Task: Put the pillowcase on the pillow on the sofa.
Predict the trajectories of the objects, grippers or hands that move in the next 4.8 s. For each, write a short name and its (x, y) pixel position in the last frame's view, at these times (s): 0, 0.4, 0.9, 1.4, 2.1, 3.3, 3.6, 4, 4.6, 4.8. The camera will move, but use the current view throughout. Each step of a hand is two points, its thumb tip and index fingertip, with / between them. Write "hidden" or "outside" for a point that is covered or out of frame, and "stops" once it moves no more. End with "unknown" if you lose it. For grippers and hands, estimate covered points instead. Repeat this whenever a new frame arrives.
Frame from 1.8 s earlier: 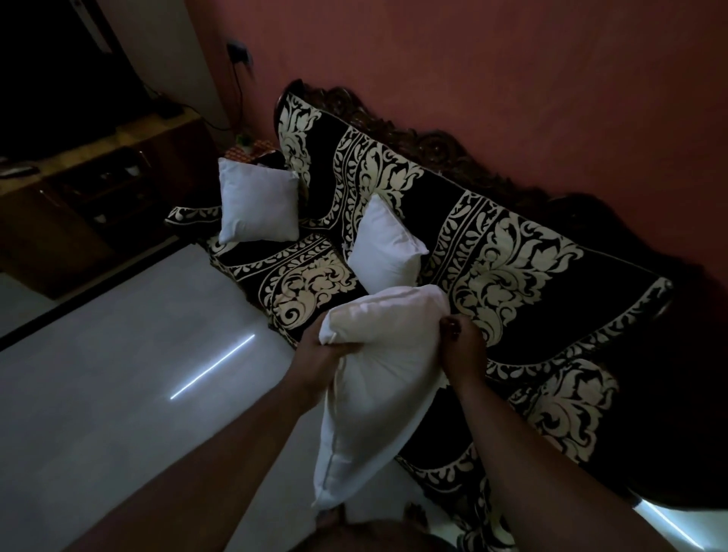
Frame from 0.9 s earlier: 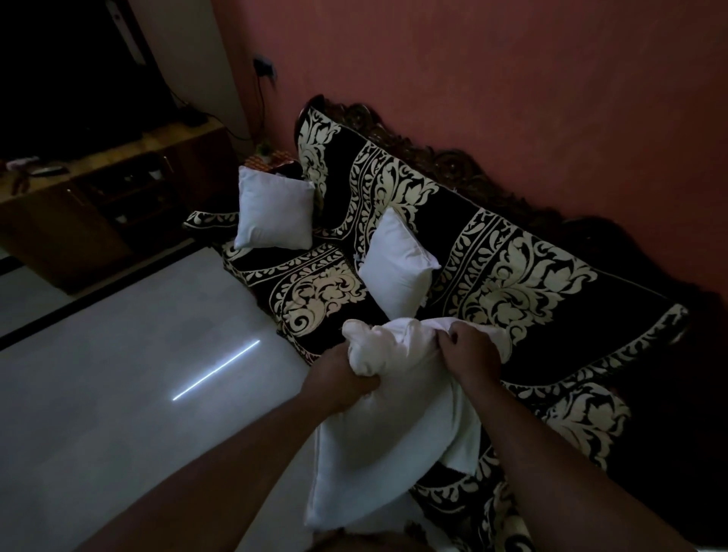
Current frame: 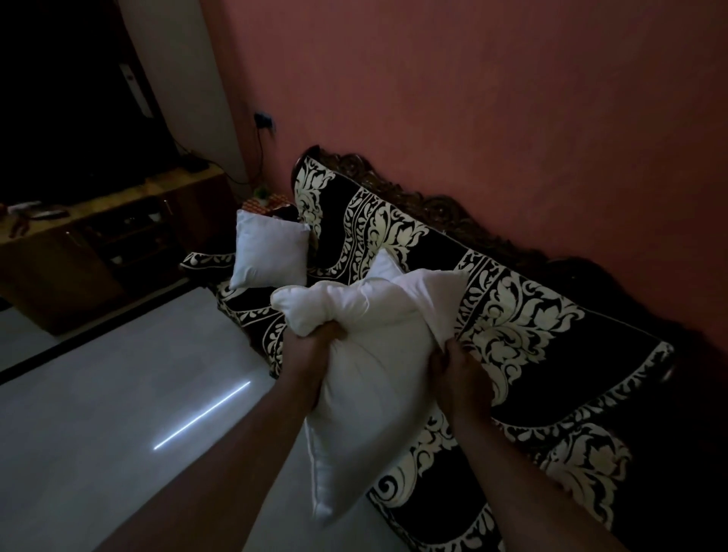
white pillow: (362, 387) (363, 402) (343, 336) (350, 343) (335, 309) (376, 390) (370, 422) (381, 381) (363, 411) (373, 391)
white floral pillowcase: (438, 313) (479, 370) (417, 283) (462, 340) (409, 341) (455, 409) (438, 443) (448, 399) (447, 400) (485, 391)
left hand: (343, 332)/(337, 305) (377, 338)/(336, 302) (310, 257)/(288, 244) (335, 339)/(325, 342) (334, 317)/(311, 304) (377, 349)/(364, 321) (380, 392)/(378, 372) (404, 385)/(364, 321) (390, 384)/(371, 371) (377, 346)/(369, 329)
right hand: (438, 352)/(445, 355) (413, 319)/(426, 338) (423, 329)/(429, 339) (432, 332)/(427, 342) (396, 353)/(399, 363) (439, 357)/(452, 347) (450, 351)/(447, 355) (427, 348)/(429, 353) (413, 335)/(413, 338) (424, 339)/(432, 333)

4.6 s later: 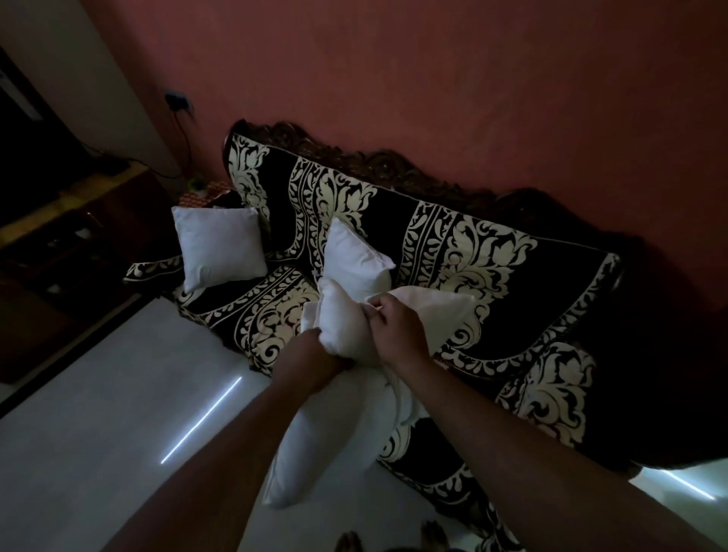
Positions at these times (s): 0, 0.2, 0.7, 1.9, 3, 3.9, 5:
white pillow: (332, 389) (335, 369) (315, 354) (291, 311) (328, 369) (334, 367) (328, 361)
white floral pillowcase: (412, 359) (446, 342) (393, 316) (343, 365) (431, 332) (411, 349) (395, 317)
left hand: (354, 357)/(333, 348) (331, 323)/(320, 307) (289, 291)/(270, 299) (282, 317)/(265, 303) (315, 335)/(274, 328) (353, 342)/(315, 313) (312, 310)/(298, 293)
right hand: (367, 303)/(368, 305) (377, 305)/(386, 296) (342, 339)/(353, 356) (337, 388)/(349, 406) (358, 341)/(373, 343) (377, 314)/(384, 321) (368, 356)/(379, 376)

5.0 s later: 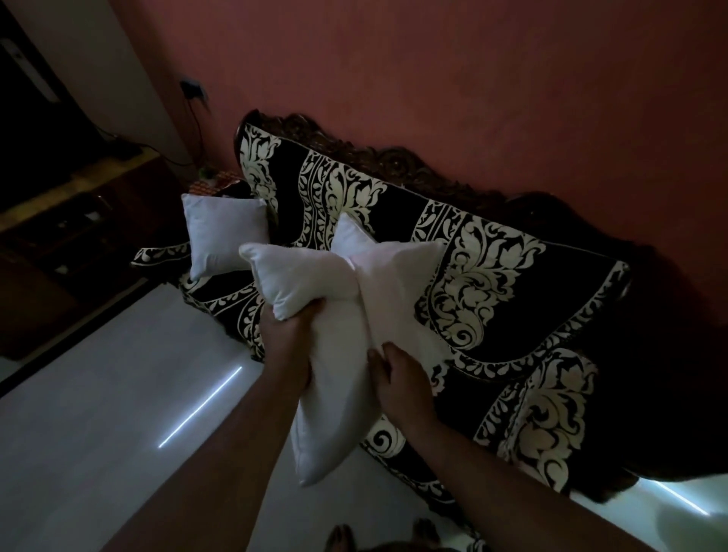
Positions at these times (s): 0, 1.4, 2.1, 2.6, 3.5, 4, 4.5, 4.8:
white pillow: (332, 353) (352, 298) (383, 342) (388, 367) (355, 354) (354, 341) (349, 350) (368, 350)
white floral pillowcase: (400, 313) (401, 320) (332, 360) (330, 362) (323, 384) (318, 355) (317, 365) (329, 320)
left hand: (319, 301)/(306, 283) (353, 337)/(342, 319) (337, 308)/(325, 303) (326, 333)/(329, 334) (313, 339)/(309, 296) (320, 308)/(331, 303) (308, 292)/(315, 304) (352, 319)/(342, 340)
right hand: (372, 350)/(382, 370) (381, 328)/(393, 337) (389, 362)/(412, 343) (375, 363)/(446, 326) (347, 341)/(394, 307) (363, 372)/(362, 354) (353, 361)/(357, 326) (366, 347)/(367, 341)

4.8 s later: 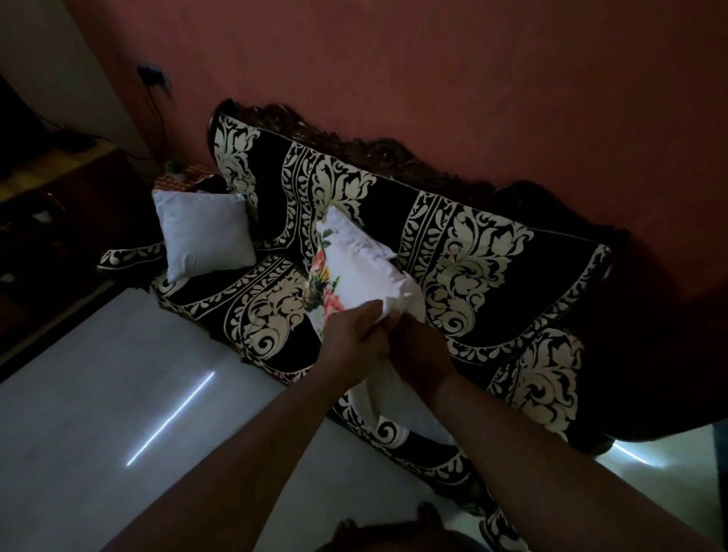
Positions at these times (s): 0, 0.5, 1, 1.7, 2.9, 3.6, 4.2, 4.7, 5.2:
white pillow: (392, 341) (405, 308) (414, 328) (445, 292) (408, 343) (424, 345) (437, 352) (428, 346) (415, 346)
white floral pillowcase: (358, 313) (355, 284) (347, 300) (413, 329) (381, 354) (415, 357) (446, 352) (435, 350) (421, 350)
left hand: (391, 309)/(384, 331) (355, 313)/(355, 305) (373, 286)/(382, 269) (437, 381)/(419, 399) (385, 314)/(391, 321) (385, 322)/(371, 326) (422, 322)/(427, 331) (396, 367)/(407, 351) (388, 343)/(392, 347)
right hand: (392, 338)/(390, 332) (387, 324)/(450, 274) (412, 356)/(422, 348) (451, 319)/(455, 314) (406, 322)/(410, 301) (420, 337)/(416, 290) (435, 363)/(427, 345) (422, 339)/(412, 319) (412, 353)/(405, 331)

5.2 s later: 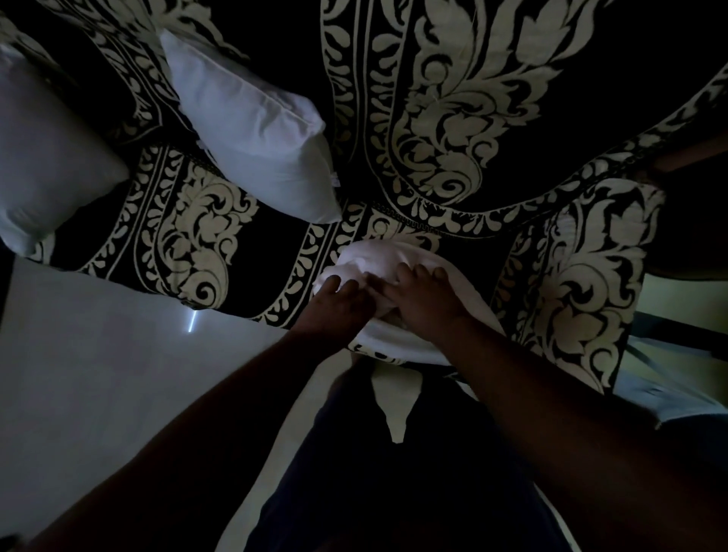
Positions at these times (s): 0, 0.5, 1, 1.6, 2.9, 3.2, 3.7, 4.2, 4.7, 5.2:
white floral pillowcase: (404, 302) (402, 300) (391, 296) (433, 261) (441, 296) (423, 282) (432, 258) (438, 241) (443, 234) (443, 253)
left hand: (350, 311)/(358, 307) (359, 340)/(360, 322) (348, 296)/(335, 288) (432, 258)/(428, 241) (482, 296)/(473, 281) (412, 259)/(396, 256) (422, 215)/(401, 188) (444, 197)/(417, 154) (429, 205)/(397, 178) (431, 238)/(413, 206)
right hand: (390, 311)/(373, 274) (383, 306)/(360, 270) (384, 301)/(368, 298) (450, 307)/(458, 288) (494, 275)/(501, 285) (470, 260)/(480, 266) (487, 211)/(494, 212) (484, 204)/(497, 203) (472, 227)/(514, 223) (472, 255)/(497, 236)

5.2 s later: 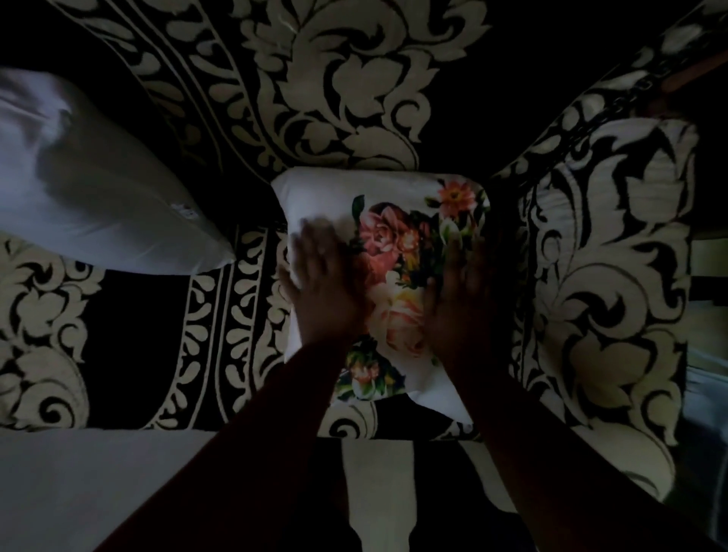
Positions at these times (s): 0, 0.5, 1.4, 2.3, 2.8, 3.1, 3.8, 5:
white floral pillowcase: (384, 287) (359, 276) (374, 278) (377, 285) (377, 278) (382, 282) (375, 278) (379, 289)
left hand: (362, 267)/(322, 225) (335, 249)/(319, 211) (368, 377)/(381, 317) (382, 277)/(359, 232) (384, 270)/(364, 227) (379, 230)/(356, 185) (371, 271)/(357, 228) (341, 251)/(294, 228)
right hand: (429, 280)/(458, 242) (344, 254)/(365, 212) (456, 394)/(480, 349) (390, 272)/(413, 232) (391, 266)/(412, 231) (388, 223)/(410, 185) (391, 257)/(398, 221) (416, 249)/(486, 222)

